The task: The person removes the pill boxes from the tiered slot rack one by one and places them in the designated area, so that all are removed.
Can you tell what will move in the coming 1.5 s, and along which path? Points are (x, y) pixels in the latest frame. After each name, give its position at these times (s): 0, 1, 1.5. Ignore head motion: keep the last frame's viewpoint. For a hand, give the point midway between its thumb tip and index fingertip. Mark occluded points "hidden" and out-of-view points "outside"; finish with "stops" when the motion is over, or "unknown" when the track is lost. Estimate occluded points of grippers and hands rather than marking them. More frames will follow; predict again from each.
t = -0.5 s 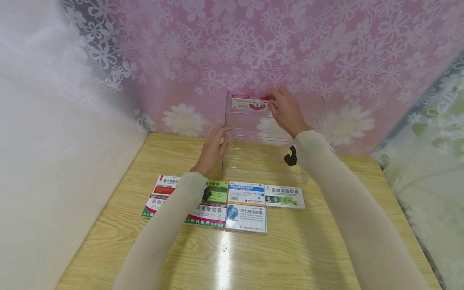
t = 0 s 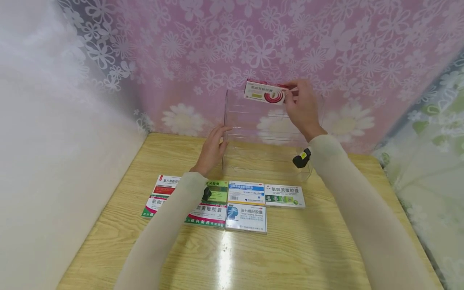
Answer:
white pill box with red circular arcs: (265, 93) (299, 199) (288, 221)
right hand: (290, 89) (319, 189) (307, 212)

